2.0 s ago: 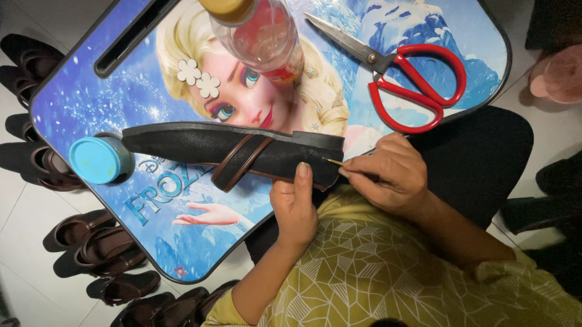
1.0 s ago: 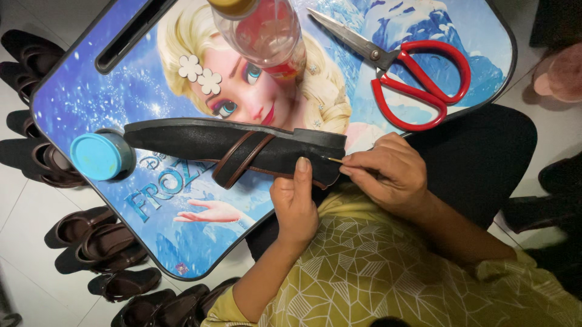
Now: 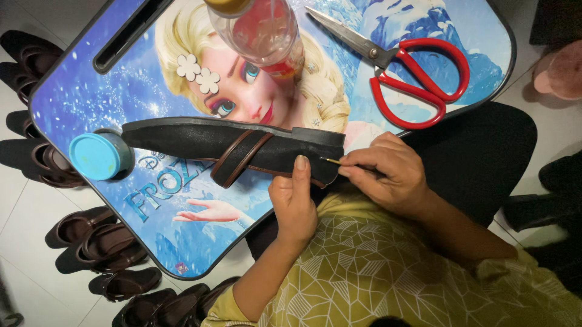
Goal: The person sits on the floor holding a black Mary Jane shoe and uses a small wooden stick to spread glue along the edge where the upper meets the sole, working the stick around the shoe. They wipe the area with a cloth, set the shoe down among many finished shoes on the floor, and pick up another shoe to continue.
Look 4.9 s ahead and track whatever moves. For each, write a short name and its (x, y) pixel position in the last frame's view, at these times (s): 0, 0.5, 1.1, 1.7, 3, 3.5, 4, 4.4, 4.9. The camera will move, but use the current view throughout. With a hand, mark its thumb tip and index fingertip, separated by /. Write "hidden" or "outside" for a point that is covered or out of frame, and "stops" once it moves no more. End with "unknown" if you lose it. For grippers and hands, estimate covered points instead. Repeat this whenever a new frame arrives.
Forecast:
thin wooden glue stick: (349, 165) (349, 168) (351, 162) (351, 159) (351, 162) (348, 157) (353, 152) (350, 104) (325, 93)
left hand: (302, 161)/(322, 166) (301, 162)/(321, 168) (301, 161)/(322, 168) (302, 160)/(322, 169) (302, 160)/(320, 170) (304, 160)/(322, 165) (304, 162)/(322, 166) (304, 161)/(321, 162) (344, 167)/(333, 158)
right hand: (345, 170)/(349, 159) (345, 173)/(350, 165) (345, 164)/(350, 158) (348, 164)/(352, 159) (344, 165)/(349, 158) (340, 158)/(348, 153) (347, 150)/(355, 146) (349, 125)/(356, 103) (369, 130)/(376, 97)

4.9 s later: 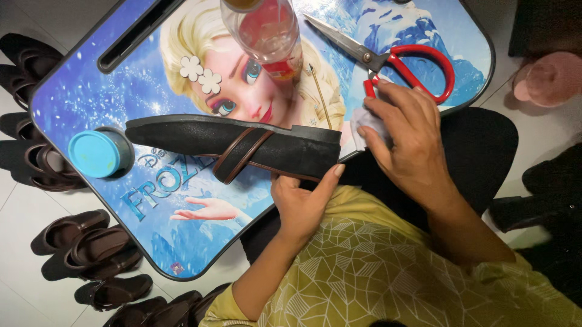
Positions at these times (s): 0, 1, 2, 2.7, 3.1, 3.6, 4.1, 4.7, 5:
black Mary Jane shoe with brown-trimmed strap: (239, 145) (242, 131) (252, 129) (248, 119) (253, 121) (254, 122) (246, 128) (239, 124) (221, 124)
small white cloth: (371, 123) (277, 191) (323, 179) (408, 29) outside outside outside (426, 24) outside
plastic bottle with red label and yellow cap: (266, 35) (266, 35) (266, 35) (266, 35) (266, 35) (259, 14) (259, 15) (387, 15) outside
left hand: (339, 168)/(329, 159) (265, 178)/(280, 176) (270, 167)/(281, 182) (302, 191)/(279, 165) (301, 194)/(284, 167) (298, 201)/(281, 169) (283, 195)/(271, 165) (222, 179)/(243, 187) (186, 174)/(218, 164)
right hand: (363, 132)/(369, 100) (284, 198)/(275, 183) (326, 196)/(324, 189) (418, 13)/(398, 8) outside outside outside outside outside

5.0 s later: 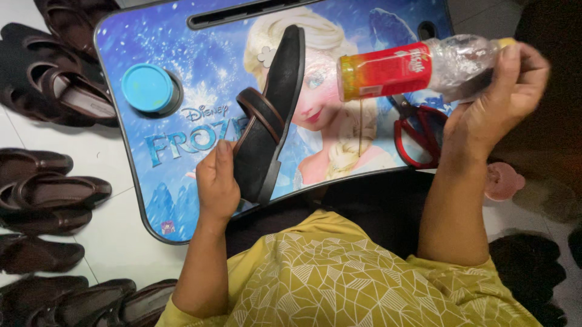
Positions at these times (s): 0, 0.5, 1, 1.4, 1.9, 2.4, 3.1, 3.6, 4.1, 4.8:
black Mary Jane shoe with brown-trimmed strap: (270, 116) (279, 105) (282, 106) (281, 103) (279, 102) (276, 102) (281, 98) (284, 102) (282, 101) (261, 100)
small white cloth: (473, 89) (413, 64) (252, 182) (259, 172) (256, 162) (269, 147) (260, 143) (262, 193) (275, 169) (295, 189)
plastic bottle with red label and yellow cap: (420, 68) (376, 42) (352, 41) stops
left hand: (223, 145)/(248, 150) (236, 129)/(251, 146) (236, 126)/(252, 143) (239, 123)/(250, 143) (240, 126)/(251, 144) (239, 126)/(251, 143) (240, 128)/(253, 138) (246, 128)/(253, 144) (243, 127)/(254, 141) (251, 129)/(255, 133)
right hand: (510, 56)/(514, 53) (433, 34)/(430, 17) (265, 188)/(252, 183) (270, 177)/(258, 171) (261, 172)/(252, 167) (273, 154)/(265, 145) (268, 158)/(265, 134) (277, 220)/(259, 212) (282, 169)/(274, 155) (305, 187)/(295, 180)

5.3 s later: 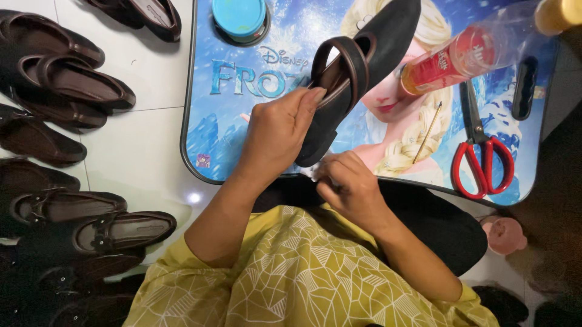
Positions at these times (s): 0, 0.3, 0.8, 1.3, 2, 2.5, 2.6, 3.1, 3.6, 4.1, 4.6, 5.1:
black Mary Jane shoe with brown-trimmed strap: (353, 73) (350, 73) (354, 77) (351, 74) (353, 73) (351, 76) (351, 77) (349, 77) (347, 74) (344, 74) (325, 97) (321, 99)
small white cloth: (316, 171) (336, 170) (320, 166) (313, 172) (358, 163) (321, 155) (323, 158) (334, 153) (340, 195) (349, 196) (357, 197) (351, 188)
left hand: (316, 94)/(317, 98) (317, 93)/(315, 100) (325, 100)/(322, 106) (321, 93)/(316, 101) (324, 95)/(318, 103) (325, 98)/(319, 107) (323, 99)/(319, 107) (323, 98)/(317, 107) (317, 94)/(313, 104) (312, 86)/(304, 102) (261, 142)/(258, 132) (282, 104)/(274, 104)
right hand: (322, 180)/(323, 172) (348, 174)/(346, 170) (331, 167)/(326, 159) (331, 187)/(326, 176) (344, 150)/(351, 147) (319, 171)/(314, 166) (313, 172)/(306, 168) (336, 164)/(337, 161) (337, 172)/(338, 166) (298, 212)/(297, 201) (352, 192)/(347, 173) (344, 176)/(346, 168)

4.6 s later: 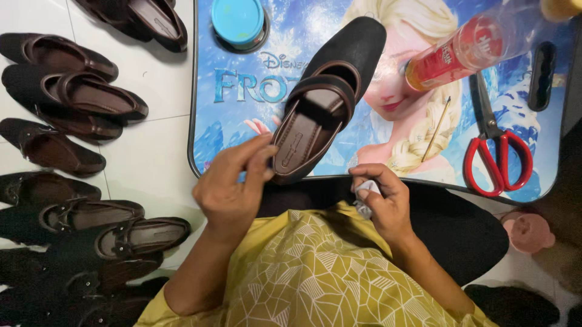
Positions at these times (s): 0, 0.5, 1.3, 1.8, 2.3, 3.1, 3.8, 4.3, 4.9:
black Mary Jane shoe with brown-trimmed strap: (327, 98) (325, 99) (341, 112) (274, 128) (149, 161) outside outside outside outside
small white cloth: (366, 197) (359, 188) (361, 167) (358, 156) (370, 145) (379, 161) (393, 169) (403, 174) (393, 142)
left hand: (263, 147)/(261, 137) (285, 107)/(279, 107) (308, 140)/(296, 105) (248, 165)/(201, 144) (147, 193)/(100, 192) outside outside (202, 129)/(192, 117) (217, 142)/(206, 122)
right hand: (361, 191)/(355, 172) (352, 176)/(354, 168) (364, 144)/(368, 136) (356, 135)/(358, 128) (370, 123)/(372, 115) (382, 136)/(385, 130) (385, 145)/(392, 142) (407, 151)/(413, 152) (392, 130)/(396, 131)

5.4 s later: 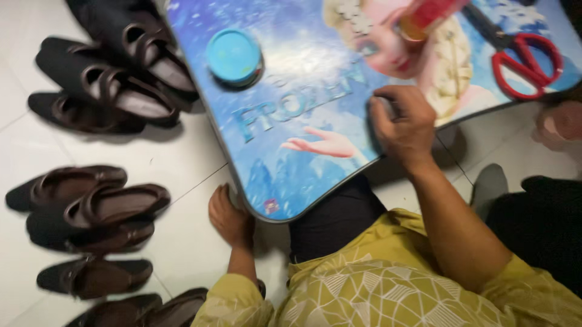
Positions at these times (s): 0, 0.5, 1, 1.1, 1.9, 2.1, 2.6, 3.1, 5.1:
small white cloth: (384, 109) (370, 114) (364, 108) (362, 110) (561, 97) outside (551, 73) hidden outside
blue Frozen-print lap table: (364, 53) (364, 53) (364, 53) (364, 53) (364, 53) (364, 53) (365, 61) (359, 65) (313, 52)
left hand: (239, 186)/(223, 174) (242, 195)/(220, 181) (241, 192)/(218, 179) (241, 193)/(218, 180) (238, 187)/(216, 176) (233, 180)/(210, 168) (231, 162)/(211, 157) (194, 192)/(221, 182) (218, 181)/(190, 169)
right hand: (377, 100)/(382, 95) (362, 108)/(369, 103) (359, 109)/(366, 103) (358, 110)/(367, 104) (452, 132)/(446, 116) (530, 59)/(524, 51) (544, 14)/(562, 20) (525, 15)/(523, 38) outside

